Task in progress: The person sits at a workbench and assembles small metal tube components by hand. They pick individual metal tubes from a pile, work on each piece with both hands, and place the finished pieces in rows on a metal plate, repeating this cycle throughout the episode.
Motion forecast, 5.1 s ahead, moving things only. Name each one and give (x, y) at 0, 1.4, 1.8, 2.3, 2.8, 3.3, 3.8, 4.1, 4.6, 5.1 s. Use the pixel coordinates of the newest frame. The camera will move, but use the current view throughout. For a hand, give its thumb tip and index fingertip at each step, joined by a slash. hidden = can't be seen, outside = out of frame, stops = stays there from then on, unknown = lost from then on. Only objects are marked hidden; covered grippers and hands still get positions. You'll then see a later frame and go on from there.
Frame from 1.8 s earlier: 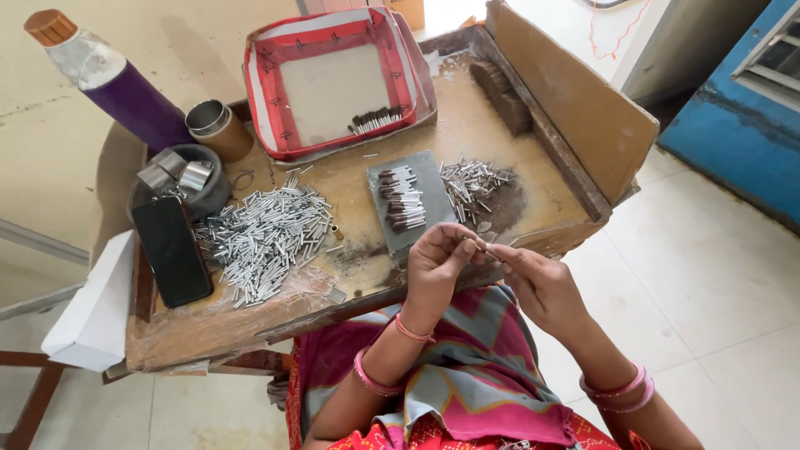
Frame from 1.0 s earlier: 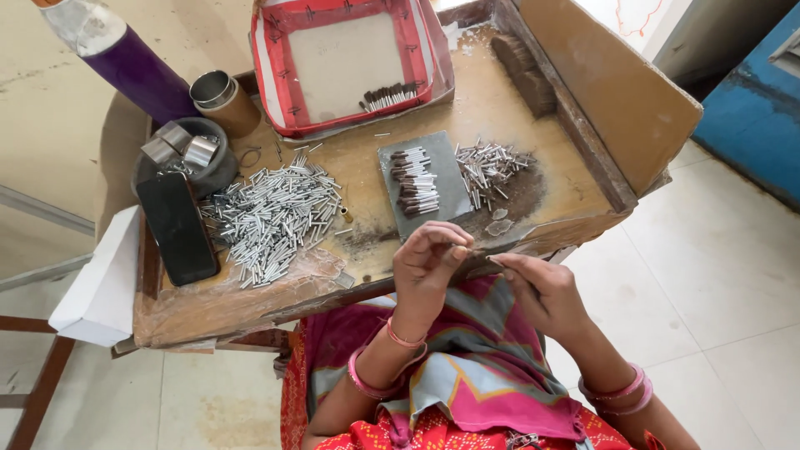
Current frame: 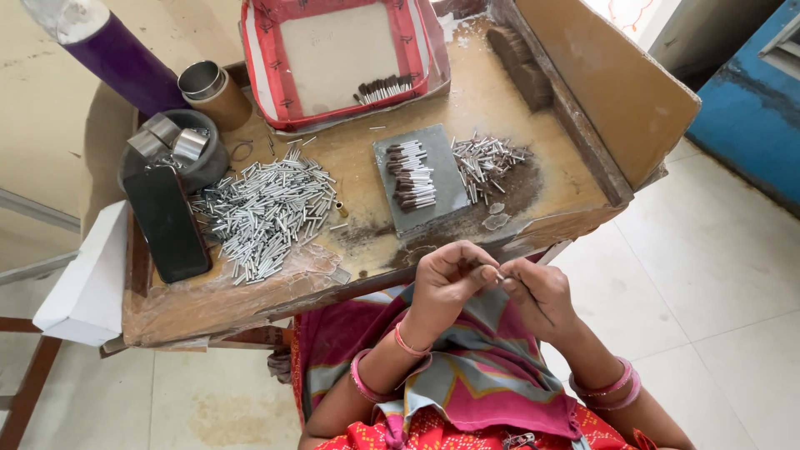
small metal tube with brown bristles: hidden (501, 199) (503, 203) (500, 232) (498, 265) (502, 273) (507, 277) (502, 270) (504, 275) (430, 195)
thin dark needle tool: (535, 304) (524, 210) (527, 230) (532, 259) (535, 288) (532, 290) (537, 299) (535, 291) (536, 297) (623, 242)
left hand: (492, 270)/(491, 265) (489, 219)/(490, 209) (487, 196)/(491, 186) (489, 222)/(486, 220) (480, 253)/(477, 247) (492, 268)/(492, 266) (494, 270)/(494, 265) (499, 276)/(488, 269) (499, 280)/(495, 273) (438, 197)/(433, 186)
right hand: (503, 279)/(502, 273) (504, 212)/(508, 200) (517, 214)/(507, 198) (509, 241)/(505, 203) (507, 277)/(494, 250) (507, 278)/(511, 275) (506, 281)/(504, 276) (507, 282)/(512, 274) (508, 281)/(512, 277) (531, 223)/(531, 217)

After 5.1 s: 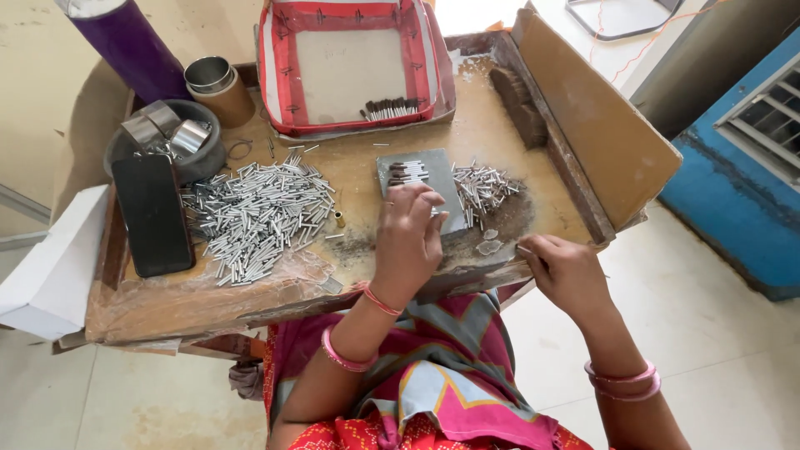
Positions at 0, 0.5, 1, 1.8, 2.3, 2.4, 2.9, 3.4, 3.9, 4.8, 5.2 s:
small metal tube with brown bristles: hidden (498, 197) (493, 220) (499, 248) (498, 250) (502, 253) (503, 270) (505, 276) (496, 294) (483, 296) (489, 298)
thin dark needle tool: (605, 276) (562, 251) (523, 229) (533, 267) (529, 282) (529, 283) (531, 292) (535, 296) (529, 309) (511, 320) (518, 324)
left hand: (443, 217)/(441, 206) (476, 281)/(476, 263) (490, 233)/(486, 218) (495, 244)/(497, 242) (492, 244)/(493, 241) (494, 248)/(495, 243) (493, 260)/(495, 256) (499, 275)/(504, 271) (494, 278)/(489, 281) (473, 295)/(475, 289) (481, 300)/(485, 297)
right hand: (522, 251)/(523, 245) (497, 204)/(501, 194) (501, 219)/(508, 211) (511, 255)/(507, 243) (513, 259)/(510, 229) (512, 259)/(512, 227) (507, 277)/(509, 267) (510, 278)/(512, 273) (503, 292)/(512, 292) (485, 307)/(490, 294) (491, 302)/(490, 296)

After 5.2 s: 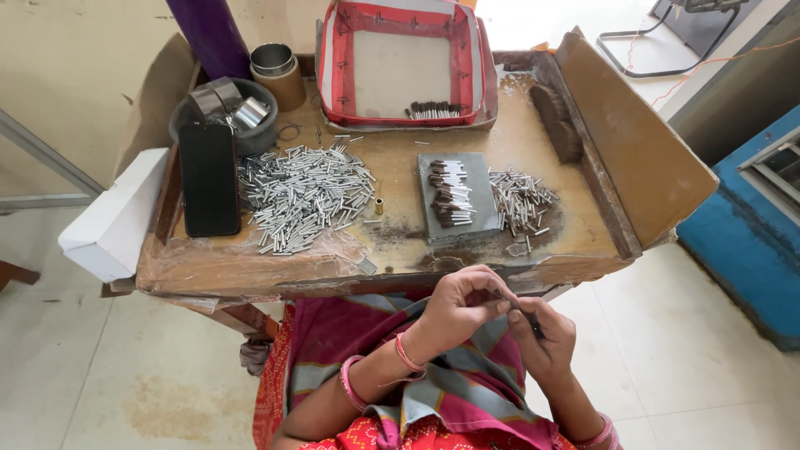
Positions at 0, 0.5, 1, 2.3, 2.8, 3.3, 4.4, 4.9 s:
small metal tube with brown bristles: (512, 305) (513, 296) (518, 295) (523, 296) (531, 305) (528, 297) (526, 296) (520, 304)
left hand: (506, 306)/(510, 303) (510, 299)/(508, 295) (516, 302)/(513, 298) (528, 294)/(526, 293) (535, 297)/(534, 298) (529, 298)/(529, 296) (531, 295)/(530, 295) (524, 299)/(521, 297)
right hand: (513, 311)/(512, 305) (507, 313)/(510, 306) (507, 316)/(511, 310) (511, 320)/(516, 321) (513, 323)/(515, 319) (510, 322)/(511, 320) (509, 329)/(509, 323) (514, 328)/(512, 321)

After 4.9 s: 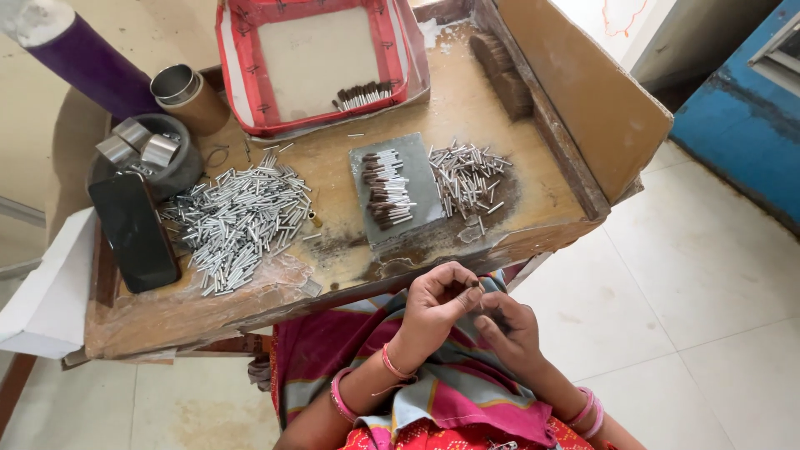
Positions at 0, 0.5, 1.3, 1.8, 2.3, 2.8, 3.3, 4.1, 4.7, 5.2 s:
small metal tube with brown bristles: (479, 294) (471, 294) (467, 306) (461, 300) (392, 218) hidden hidden hidden hidden hidden
small metal tube with brown bristles: hidden hidden hidden hidden (484, 236) (453, 264) (439, 261) (441, 295) (450, 301) (457, 297)
thin dark needle tool: (500, 323) (502, 327) (497, 324) (511, 312) (568, 273) (481, 285) hidden hidden (483, 318) (488, 316)
left hand: (477, 290)/(474, 289) (470, 301)/(466, 298) (458, 302)/(458, 299) (457, 303)/(451, 295) (393, 223)/(379, 206) (448, 266)/(446, 264) (431, 254)/(431, 254) (433, 288)/(429, 285) (440, 306)/(441, 301) (447, 301)/(447, 293)
right hand: (480, 317)/(478, 310) (478, 316)/(476, 319) (475, 313)/(476, 311) (485, 293)/(484, 295) (483, 239)/(492, 236) (457, 272)/(460, 265) (456, 275)/(444, 253) (449, 305)/(439, 265) (459, 303)/(459, 303) (465, 305)/(468, 309)

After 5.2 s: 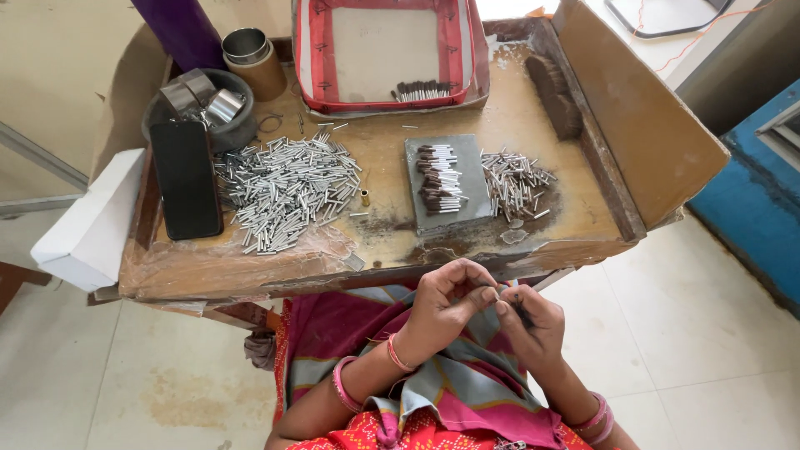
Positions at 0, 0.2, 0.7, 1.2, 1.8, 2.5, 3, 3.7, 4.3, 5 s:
small metal tube with brown bristles: (498, 291) (497, 296) (503, 301) (506, 305) (509, 297) (501, 291) (494, 293) (488, 308) (452, 220) (437, 199)
small metal tube with brown bristles: hidden hidden hidden hidden hidden hidden hidden hidden (536, 214) (500, 275)
thin dark needle tool: (522, 315) (525, 316) (529, 323) (528, 324) (529, 320) (522, 333) (525, 323) (516, 327) (626, 257) (529, 286)
left hand: (490, 293)/(491, 285) (493, 292)/(491, 288) (498, 289)/(492, 293) (502, 287)/(501, 291) (511, 298)/(512, 289) (495, 284)/(498, 286) (498, 298)/(490, 294) (491, 300)/(483, 297) (454, 227)/(449, 219) (442, 210)/(436, 201)
right hand: (501, 302)/(503, 306) (502, 303)/(505, 307) (509, 310)/(511, 310) (510, 312)/(511, 313) (512, 309)/(512, 306) (503, 320)/(506, 321) (499, 312)/(502, 303) (496, 317)/(494, 311) (547, 218)/(546, 207) (508, 279)/(512, 273)

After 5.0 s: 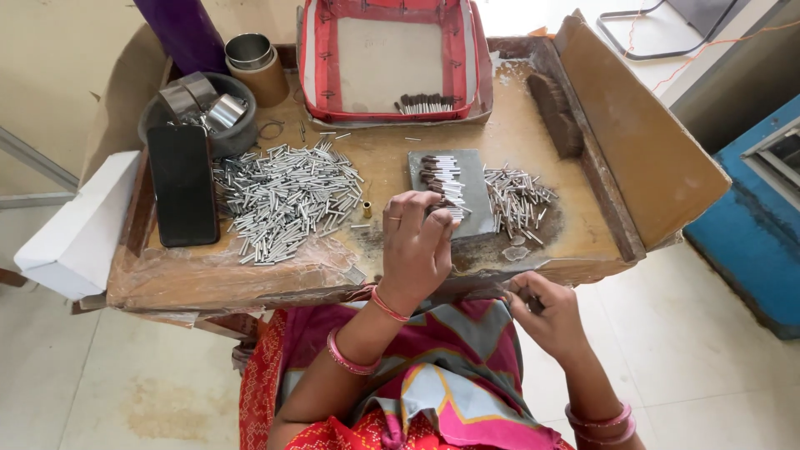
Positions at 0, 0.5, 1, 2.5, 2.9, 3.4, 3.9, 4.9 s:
thin dark needle tool: (532, 301) (525, 334) (522, 333) (521, 336) hidden hidden hidden hidden
left hand: (452, 223)/(447, 214) (500, 307)/(502, 294) (504, 312)/(503, 299) (507, 300)/(515, 284) (506, 301)/(513, 285) (506, 301)/(514, 287) (506, 298)/(513, 286) (491, 287)/(491, 281)
right hand: (512, 294)/(516, 287) (513, 298)/(509, 293) (509, 300)/(504, 297) (512, 303)/(498, 304) (510, 304)/(496, 307) (505, 305)/(494, 309) (501, 306)/(496, 317) (508, 306)/(498, 284)

